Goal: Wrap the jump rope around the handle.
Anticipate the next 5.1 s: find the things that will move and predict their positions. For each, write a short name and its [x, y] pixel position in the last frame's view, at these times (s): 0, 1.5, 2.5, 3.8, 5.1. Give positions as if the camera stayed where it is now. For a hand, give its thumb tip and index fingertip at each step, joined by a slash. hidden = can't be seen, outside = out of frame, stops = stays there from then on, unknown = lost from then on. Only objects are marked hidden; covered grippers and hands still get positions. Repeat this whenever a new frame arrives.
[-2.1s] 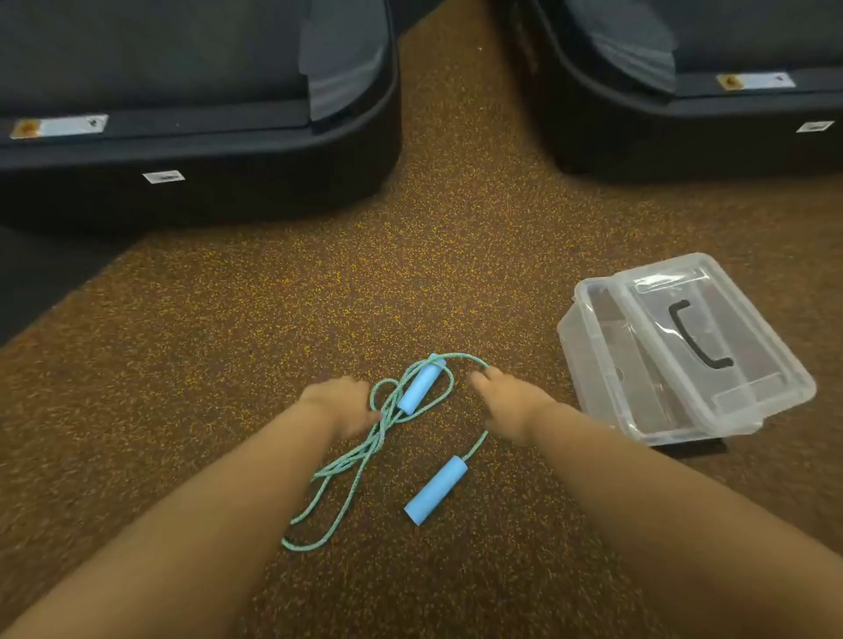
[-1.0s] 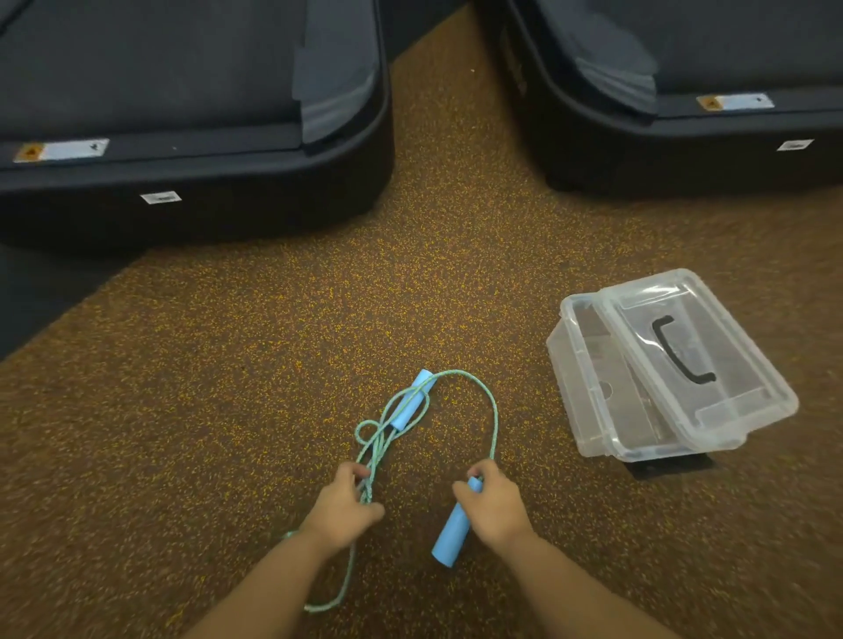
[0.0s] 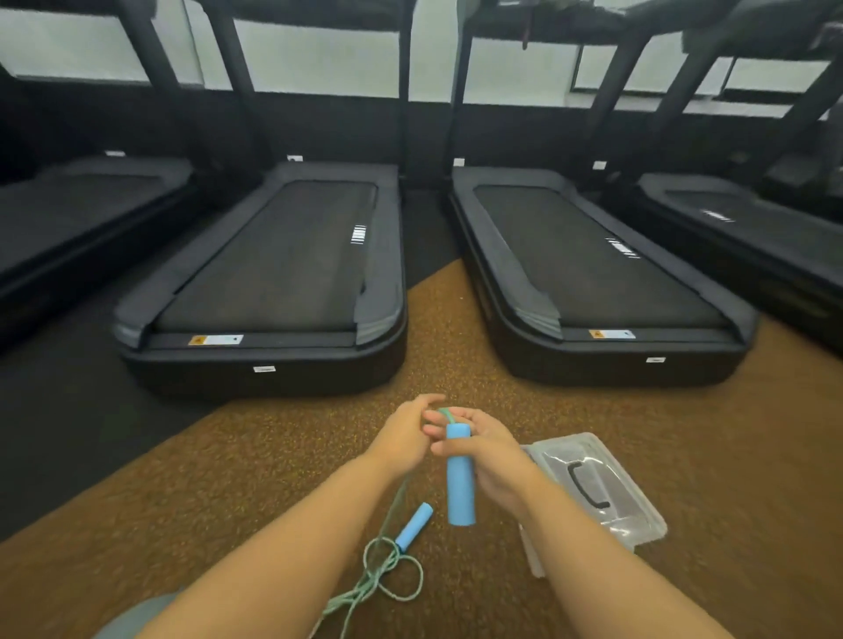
green jump rope with blue handles: [454, 468] [527, 318] [504, 501] [537, 567] [520, 487]
left hand: [436, 433]/[445, 405] [522, 379]/[513, 413] [462, 417]/[449, 479] [541, 308]/[490, 401] [478, 428]/[428, 469]
right hand: [435, 459]/[435, 418] [479, 199]/[462, 131] [428, 427]/[420, 456] [561, 518]/[456, 466] [438, 418]/[416, 416]

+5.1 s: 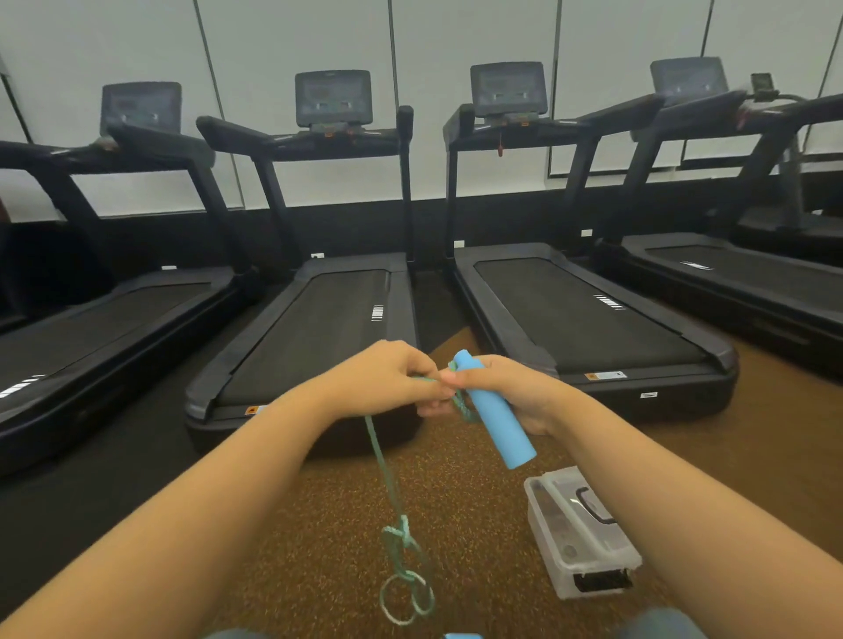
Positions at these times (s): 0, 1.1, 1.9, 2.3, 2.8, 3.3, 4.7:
green jump rope with blue handles: [472, 402] [471, 404] [481, 381] [475, 408] [467, 425] [472, 398] [472, 413]
left hand: [455, 386]/[433, 406] [430, 414]/[428, 398] [471, 404]/[455, 418] [458, 390]/[444, 401] [447, 352]/[439, 372] [443, 398]/[448, 400] [472, 443]/[451, 455]
right hand: [435, 379]/[426, 385] [451, 371]/[426, 378] [462, 344]/[433, 339] [448, 396]/[433, 393] [460, 436]/[414, 417] [458, 389]/[418, 349] [461, 415]/[418, 390]

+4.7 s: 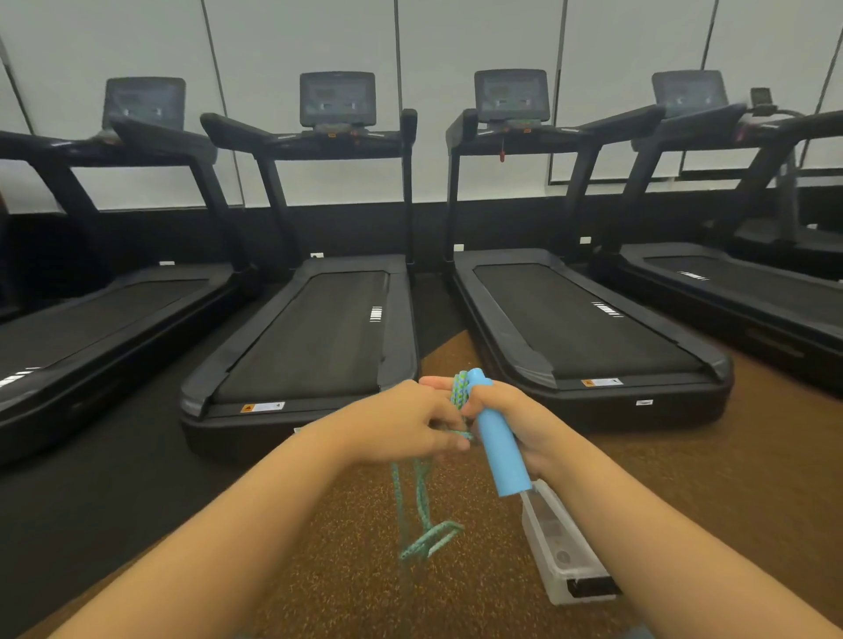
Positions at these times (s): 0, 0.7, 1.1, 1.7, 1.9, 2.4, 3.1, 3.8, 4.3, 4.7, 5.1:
green jump rope with blue handles: [474, 415] [486, 454] [482, 481] [491, 417] [491, 400] [476, 396] [463, 421] [469, 406] [473, 396] [473, 401] [454, 406]
left hand: [473, 444]/[452, 456] [482, 446]/[463, 441] [474, 434]/[462, 422] [458, 423]/[473, 424] [470, 404]/[470, 435] [479, 430]/[472, 459] [450, 420]/[449, 431] [428, 420]/[445, 400] [424, 380]/[476, 433] [453, 403]/[465, 404] [406, 436]/[415, 416]
right hand: [462, 417]/[420, 391] [483, 466]/[464, 448] [486, 502]/[418, 495] [494, 400]/[430, 377] [496, 373]/[433, 354] [461, 379]/[423, 360] [439, 417]/[441, 429] [459, 356]/[442, 359] [478, 346]/[457, 343] [490, 359]/[464, 348] [505, 369]/[488, 362]

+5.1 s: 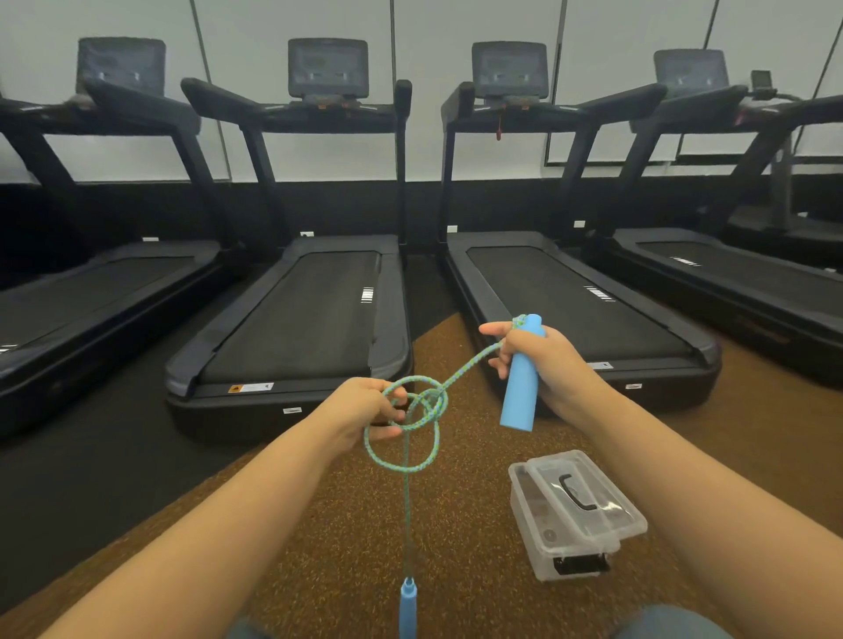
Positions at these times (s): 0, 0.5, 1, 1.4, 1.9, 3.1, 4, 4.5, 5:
green jump rope with blue handles: [448, 389] [455, 396] [466, 407] [462, 418] [452, 434] [459, 435] [430, 481] [453, 446] [466, 446]
left hand: [397, 419]/[406, 399] [420, 431]/[426, 425] [449, 423]/[435, 436] [447, 406]/[449, 418] [441, 383]/[448, 414] [438, 421]/[440, 429] [419, 357]/[421, 339] [422, 417]/[432, 407] [452, 438]/[451, 443]
right hand: [501, 351]/[483, 344] [477, 345]/[467, 329] [472, 359]/[465, 344] [442, 409]/[461, 402] [429, 430]/[433, 420] [440, 425]/[449, 416] [396, 491]/[415, 484] [437, 436]/[443, 430] [443, 428]/[452, 427]

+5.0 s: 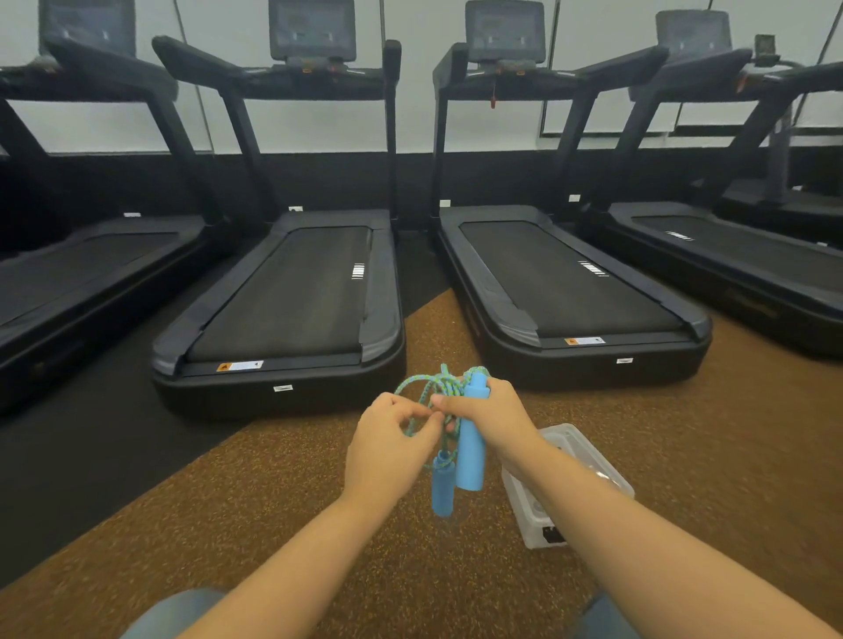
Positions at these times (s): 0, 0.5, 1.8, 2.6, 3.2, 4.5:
green jump rope with blue handles: [454, 422] [450, 441] [433, 445] [461, 415] [458, 405] [465, 332]
left hand: [440, 413]/[440, 419] [440, 428]/[449, 440] [382, 365]/[390, 374] [367, 406]/[367, 405] [436, 376]/[450, 371] [455, 354]/[440, 377]
right hand: [432, 404]/[440, 403] [423, 417]/[429, 413] [429, 423]/[432, 428] [466, 397]/[457, 389] [443, 386]/[434, 386] [432, 322]/[413, 298]

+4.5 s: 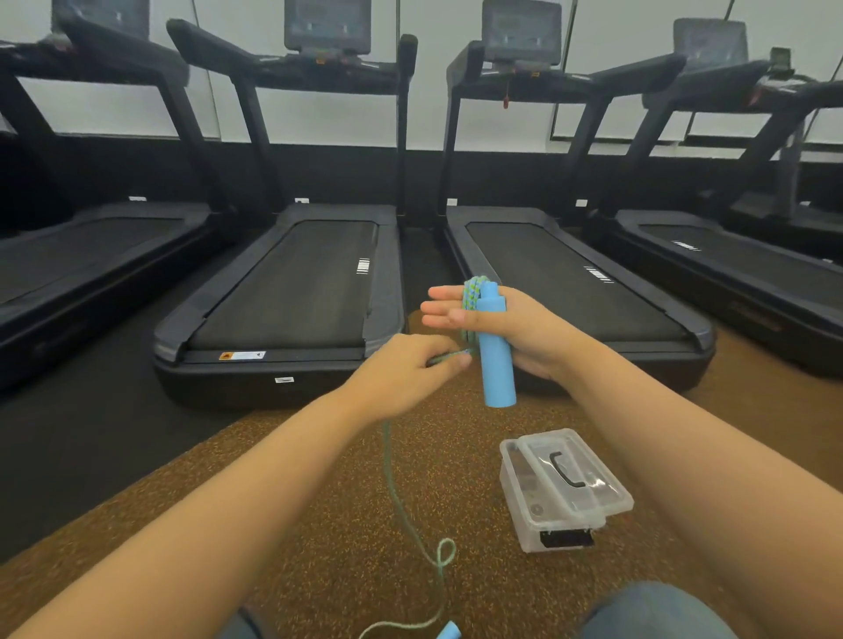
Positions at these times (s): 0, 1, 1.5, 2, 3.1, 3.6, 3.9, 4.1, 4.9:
green jump rope with blue handles: [481, 332] [464, 411] [479, 359] [471, 339] [461, 419] [462, 406] [471, 355] [476, 325] [487, 325]
left hand: [469, 354]/[453, 376] [472, 342]/[448, 352] [444, 354]/[443, 369] [468, 364]/[468, 386] [450, 349]/[442, 367] [449, 319]/[441, 347] unknown
right hand: [448, 320]/[429, 296] [433, 395]/[398, 409] [476, 351]/[421, 328] [444, 322]/[425, 308] [446, 420]/[416, 436] [451, 417]/[404, 428] [468, 359]/[420, 343] [465, 329]/[422, 317] [469, 345]/[429, 299]

